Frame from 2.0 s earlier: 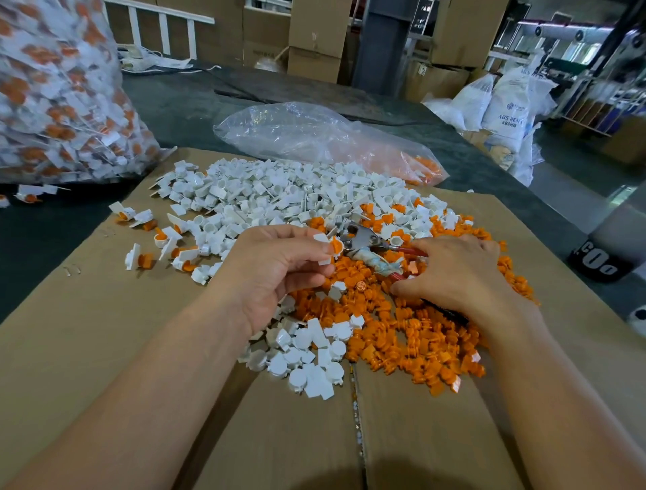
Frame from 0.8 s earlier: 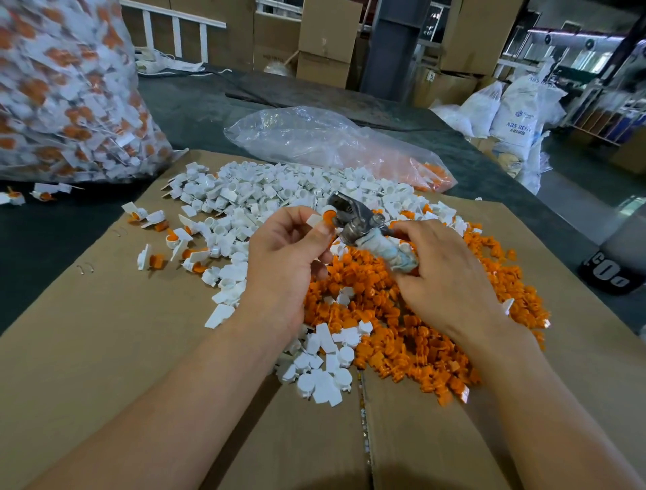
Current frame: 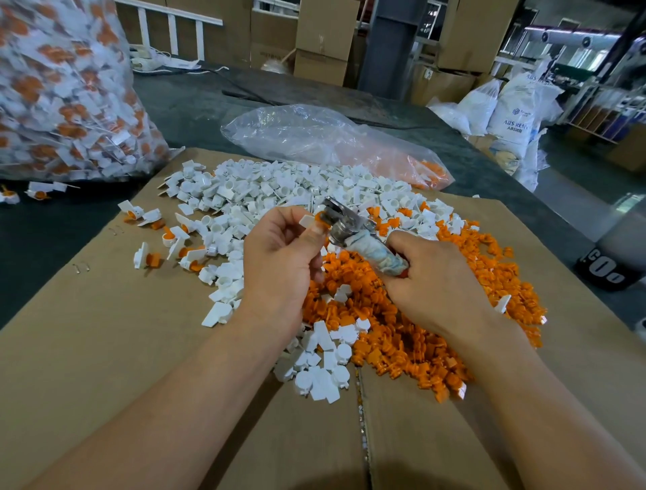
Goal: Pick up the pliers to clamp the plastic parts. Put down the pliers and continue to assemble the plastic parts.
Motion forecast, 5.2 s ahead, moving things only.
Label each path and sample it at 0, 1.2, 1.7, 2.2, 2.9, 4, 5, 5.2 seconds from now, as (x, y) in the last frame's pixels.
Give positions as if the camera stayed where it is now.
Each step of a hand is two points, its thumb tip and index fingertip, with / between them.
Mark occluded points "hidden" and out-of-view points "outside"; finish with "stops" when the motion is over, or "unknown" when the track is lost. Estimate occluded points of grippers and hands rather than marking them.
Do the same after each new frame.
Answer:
metal pliers with red, cloth-wrapped handles: (378, 250) (387, 258) (385, 260) (385, 256) (388, 252) stops
small white plastic part: hidden hidden hidden hidden (319, 245) (351, 253) stops
left hand: (320, 225)/(317, 225) (206, 202)/(206, 192) (286, 226)/(295, 226) (293, 252)/(281, 247) (315, 231)/(324, 234) (349, 258)/(353, 247) (353, 266)/(360, 244) (353, 261)/(358, 244)
right hand: (372, 265)/(384, 267) (366, 274)/(394, 240) (366, 281)/(392, 239) (373, 253)/(392, 233) (344, 283)/(337, 272) (354, 254)/(360, 246) (358, 255)/(362, 249) (354, 261)/(362, 254)

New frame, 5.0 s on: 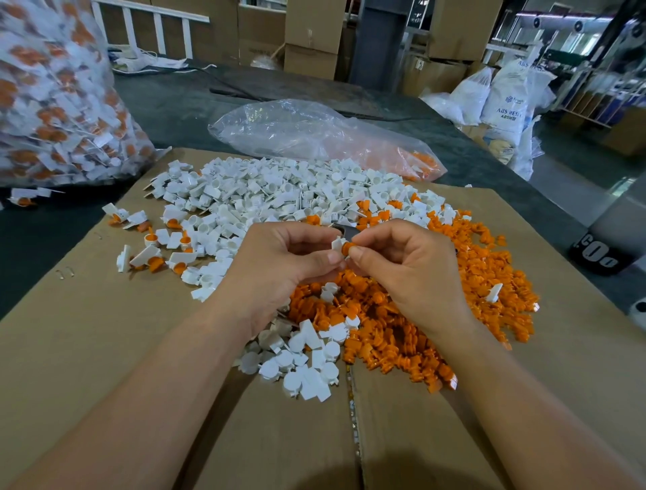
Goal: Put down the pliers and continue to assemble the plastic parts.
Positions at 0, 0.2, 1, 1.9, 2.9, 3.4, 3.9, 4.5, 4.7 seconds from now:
small white plastic part: (337, 245) (334, 245) (330, 250) (323, 250) (321, 248) (324, 249) stops
small orange plastic insert: (347, 249) (345, 249) (341, 250) (335, 257) (334, 252) (337, 254) stops
left hand: (341, 261)/(347, 238) (340, 255)/(345, 238) (333, 249)/(336, 248) (334, 265)/(329, 257) (337, 262)/(328, 255) (332, 263)/(334, 265) (334, 265)/(335, 265) (338, 261)/(340, 263) (339, 261)/(339, 259)
right hand: (345, 249)/(348, 243) (342, 255)/(348, 248) (338, 257)/(336, 233) (332, 263)/(330, 230) (328, 265)/(326, 229) (328, 267)/(328, 231) (329, 267)/(329, 235) (333, 264)/(330, 235) (331, 263)/(333, 233)

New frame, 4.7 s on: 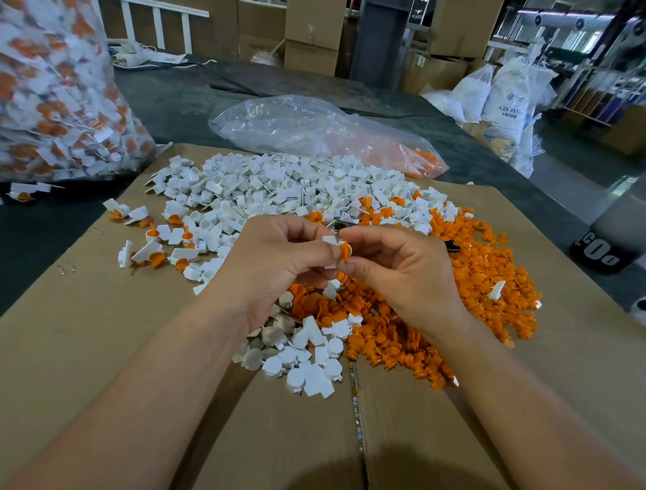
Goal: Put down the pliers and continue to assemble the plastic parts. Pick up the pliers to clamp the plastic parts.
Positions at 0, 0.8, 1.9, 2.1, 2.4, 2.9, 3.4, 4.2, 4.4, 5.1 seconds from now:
metal pliers with red, cloth-wrapped handles: (377, 244) (377, 244) (377, 244) (376, 250) (384, 228) (383, 205) (355, 229) (350, 237) stops
small white plastic part: (331, 245) (333, 241) (322, 234) (322, 234) (314, 229) (296, 210) (295, 206) (288, 211) stops
small orange plastic insert: (345, 251) (347, 248) (336, 236) (335, 236) (326, 228) (310, 207) (307, 205) (300, 210) stops
left hand: (342, 257)/(343, 255) (343, 253)/(344, 247) (337, 242)/(331, 236) (334, 242)/(332, 238) (323, 234)/(319, 231) (310, 213)/(306, 215) (307, 210)/(305, 212) (297, 216)/(300, 216) stops
right hand: (335, 260)/(338, 229) (338, 256)/(339, 226) (388, 290)/(401, 226) (386, 284)/(396, 225) (409, 253)/(411, 206) (385, 228)/(397, 210) (359, 251)/(368, 212) (354, 260)/(373, 258) (351, 260)/(378, 263) (346, 260)/(371, 253)

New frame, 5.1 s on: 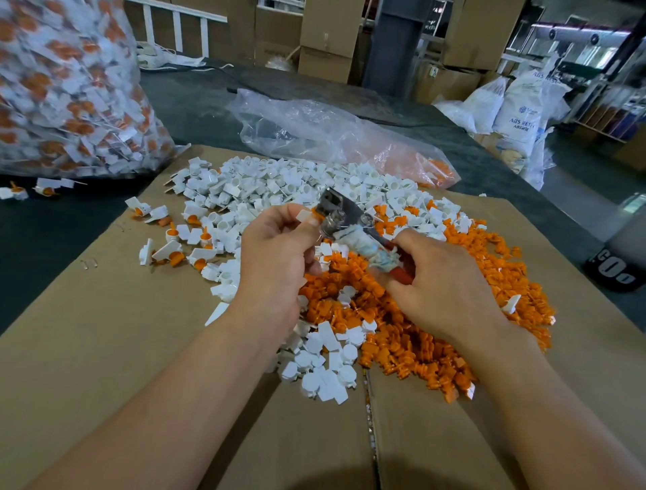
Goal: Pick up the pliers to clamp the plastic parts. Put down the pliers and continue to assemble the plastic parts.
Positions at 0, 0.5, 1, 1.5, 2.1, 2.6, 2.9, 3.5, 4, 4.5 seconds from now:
metal pliers with red, cloth-wrapped handles: (373, 245) (392, 243) (392, 250) stops
small white plastic part: (306, 215) (169, 191) hidden hidden hidden hidden hidden hidden hidden hidden
small orange plastic insert: (318, 214) (156, 194) hidden hidden hidden hidden hidden hidden hidden hidden
small white plastic part: hidden hidden hidden hidden (312, 231) (323, 246) (326, 253) (340, 249) (346, 252) (352, 253)
small orange plastic insert: hidden hidden hidden hidden hidden hidden (379, 250) (361, 252) (357, 257) (360, 257)
left hand: (315, 220)/(316, 219) (172, 195)/(182, 195) (278, 217)/(280, 217) (260, 244)/(262, 242) (307, 224)/(309, 211) (324, 261)/(331, 233) (323, 264)/(331, 242) (340, 258)/(350, 237) (349, 263)/(355, 247) (356, 263)/(368, 247)
right hand: (362, 267)/(387, 261) (375, 267)/(410, 227) (377, 274)/(407, 229) (377, 263)/(407, 228) (358, 284)/(364, 274) (372, 260)/(359, 249) (372, 252)/(362, 236) (362, 253)/(361, 241) (354, 258)/(357, 257) (355, 260)/(363, 272)

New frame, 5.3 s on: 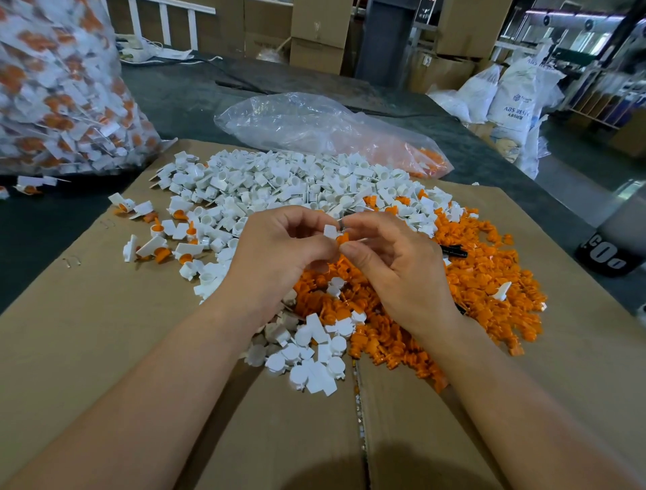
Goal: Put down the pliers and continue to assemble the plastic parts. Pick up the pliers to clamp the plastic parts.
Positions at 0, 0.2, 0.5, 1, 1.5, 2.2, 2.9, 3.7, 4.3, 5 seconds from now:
metal pliers with red, cloth-wrapped handles: (383, 239) (383, 239) (383, 239) (383, 239) (383, 239) (383, 239) (383, 239) (382, 243) (382, 245) (404, 207)
small white plastic part: (331, 232) (330, 233) (332, 238) (331, 237) (332, 237) (331, 239) (333, 241) (330, 238) (326, 237) (308, 211)
small orange plastic insert: (342, 239) (341, 241) (344, 246) (343, 245) (346, 245) (344, 244) (346, 247) (342, 245) (338, 239) (323, 211)
left hand: (336, 250)/(343, 231) (334, 252)/(344, 235) (337, 258)/(343, 240) (339, 257)/(342, 240) (343, 252)/(338, 244) (342, 251)/(334, 240) (343, 254)/(337, 244) (340, 253)/(339, 246) (337, 248)/(334, 240) (325, 216)/(320, 211)
right hand: (340, 241)/(337, 216) (339, 251)/(339, 208) (338, 255)/(339, 219) (339, 254)/(345, 212) (337, 258)/(346, 211) (339, 259)/(341, 227) (338, 258)/(339, 230) (342, 252)/(345, 216) (376, 279)/(401, 212) (398, 225)/(410, 209)

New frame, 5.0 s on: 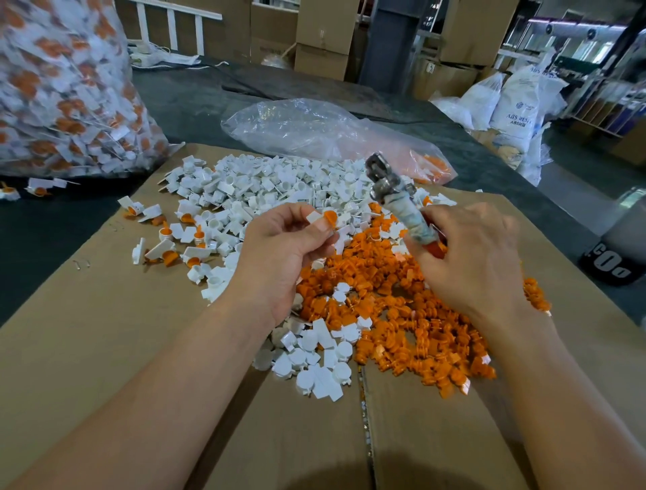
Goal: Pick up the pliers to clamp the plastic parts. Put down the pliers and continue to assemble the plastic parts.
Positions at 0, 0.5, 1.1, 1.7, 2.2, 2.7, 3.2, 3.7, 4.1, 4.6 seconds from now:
metal pliers with red, cloth-wrapped handles: (410, 214) (376, 238) (368, 242) (363, 245) (385, 232) (390, 245) stops
small white plastic part: (316, 217) (308, 207) (304, 212) (298, 213) (218, 187) hidden hidden hidden hidden hidden
small orange plastic insert: (330, 217) (322, 206) (317, 211) (310, 213) (205, 189) hidden hidden hidden hidden hidden
left hand: (332, 222)/(327, 217) (325, 211)/(322, 207) (318, 217)/(318, 213) (311, 221)/(311, 216) (222, 186)/(231, 193) (229, 187)/(237, 183) (293, 240)/(294, 228) (291, 243)/(296, 236) (292, 246)/(302, 247) (308, 215)/(323, 219)
right hand: (404, 232)/(416, 216) (362, 254)/(375, 220) (358, 262)/(361, 248) (358, 265)/(359, 252) (370, 253)/(389, 211) (373, 271)/(402, 224) (369, 273)/(399, 227) (343, 258)/(336, 231) (340, 266)/(343, 257) (361, 242)/(358, 244)

